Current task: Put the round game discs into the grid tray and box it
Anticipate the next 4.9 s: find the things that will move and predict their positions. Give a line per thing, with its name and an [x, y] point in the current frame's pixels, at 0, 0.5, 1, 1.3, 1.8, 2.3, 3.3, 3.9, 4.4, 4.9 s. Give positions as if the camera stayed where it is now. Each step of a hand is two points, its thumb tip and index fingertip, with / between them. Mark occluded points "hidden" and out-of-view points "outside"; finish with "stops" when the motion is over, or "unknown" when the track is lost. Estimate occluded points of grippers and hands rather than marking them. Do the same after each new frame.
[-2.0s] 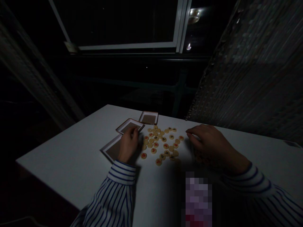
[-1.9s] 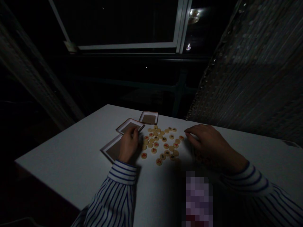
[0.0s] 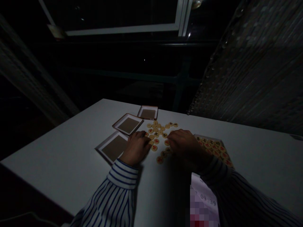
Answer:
round wooden game disc with red character: hidden hidden [150, 132] [152, 132] [155, 137] [159, 137] [166, 144] [166, 144] [164, 140] [164, 140]
left hand: [151, 144]/[152, 141] [152, 142]/[152, 139] [151, 134]/[150, 130] [152, 132]/[154, 132] [155, 134]/[156, 139] [157, 135]/[158, 141] [146, 144]/[143, 143] [146, 145]/[143, 143] [145, 133]/[146, 134] [143, 132]/[145, 128]
right hand: [170, 141]/[168, 139] [170, 142]/[167, 141] [170, 140]/[167, 140] [169, 141]/[165, 139] [163, 142]/[159, 135] [158, 143]/[158, 137] [161, 145]/[163, 142] [161, 145]/[161, 142] [161, 139]/[160, 136] [160, 140]/[159, 137]

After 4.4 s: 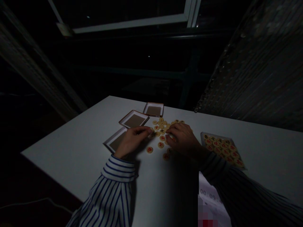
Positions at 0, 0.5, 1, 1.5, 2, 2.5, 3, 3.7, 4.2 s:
round wooden game disc with red character: hidden [151, 130] [150, 129] [153, 134] [152, 133] [155, 141] [151, 136] [150, 133] [150, 127]
left hand: [152, 130]/[152, 130] [150, 128]/[151, 125] [150, 130]/[151, 126] [152, 131]/[152, 128] [151, 129]/[152, 128] [138, 126]/[139, 123] [138, 126]/[140, 123] [138, 127]/[140, 123] [149, 130]/[148, 121]
right hand: [167, 136]/[167, 133] [167, 137]/[165, 134] [167, 137]/[165, 134] [159, 137]/[156, 131] [153, 134]/[151, 131] [154, 141]/[154, 142] [151, 137]/[154, 136] [149, 134]/[150, 135] [151, 124]/[149, 126]

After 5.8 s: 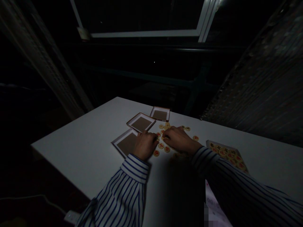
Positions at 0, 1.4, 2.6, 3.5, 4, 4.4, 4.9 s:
round wooden game disc with red character: [158, 138] [163, 133] [168, 135] [185, 142] [194, 150] [195, 157] [194, 159]
left hand: [158, 140]/[157, 142] [164, 135]/[163, 131] [169, 139]/[168, 133] [187, 148]/[186, 139] [196, 156]/[194, 147] [196, 162]/[196, 153] [196, 164]/[196, 157]
right hand: [165, 138]/[164, 138] [165, 131]/[162, 132] [179, 139]/[177, 138] [198, 151]/[192, 148] [207, 173]/[201, 163] [210, 188]/[203, 174] [219, 176]/[213, 175]

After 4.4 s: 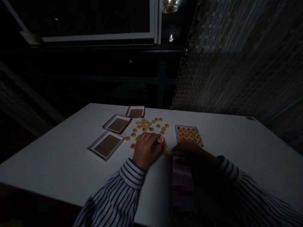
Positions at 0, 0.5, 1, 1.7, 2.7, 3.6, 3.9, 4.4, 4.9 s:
round wooden game disc with red character: [160, 139] [161, 141] [162, 138] [169, 134] [167, 141] hidden hidden hidden hidden
left hand: [161, 143]/[161, 136] [162, 144]/[162, 140] [163, 141]/[162, 136] [170, 137]/[168, 133] [171, 139]/[171, 139] [184, 119]/[184, 118] [184, 123]/[183, 121] [182, 123]/[180, 120] [182, 123]/[180, 119]
right hand: [177, 159]/[172, 151] [181, 148]/[178, 150] [180, 146]/[177, 147] [180, 145]/[177, 147] [187, 148]/[181, 143] [200, 111]/[197, 110] [195, 110]/[193, 110] [189, 122]/[185, 121] [187, 119]/[185, 118]

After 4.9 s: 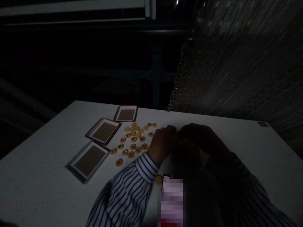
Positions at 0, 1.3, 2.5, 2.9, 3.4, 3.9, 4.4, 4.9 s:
left hand: [178, 138]/[177, 132] [175, 131]/[178, 130] [174, 129]/[175, 129] [170, 129]/[171, 127] [168, 128]/[167, 125] stops
right hand: [184, 136]/[182, 132] [181, 134]/[177, 130] [177, 133]/[174, 128] [178, 134]/[175, 129] [178, 140]/[180, 138] [178, 142]/[180, 140] stops

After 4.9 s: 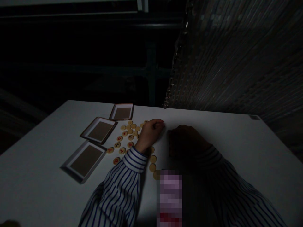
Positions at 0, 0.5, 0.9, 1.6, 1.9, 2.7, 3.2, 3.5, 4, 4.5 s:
left hand: [164, 125]/[164, 123] [164, 125]/[164, 123] [164, 125]/[164, 123] [163, 124]/[164, 122] [164, 123]/[164, 122] [141, 123]/[141, 120] [112, 134]/[114, 132] [110, 138]/[113, 136] [114, 145]/[116, 140] [123, 152]/[123, 144]
right hand: [173, 139]/[174, 137] [173, 140]/[174, 137] [172, 139]/[173, 138] [182, 126]/[177, 123] [189, 119]/[185, 115] [198, 120]/[191, 115] [177, 126]/[172, 120] [158, 130]/[154, 127] [136, 137]/[134, 135] [133, 143]/[132, 142]

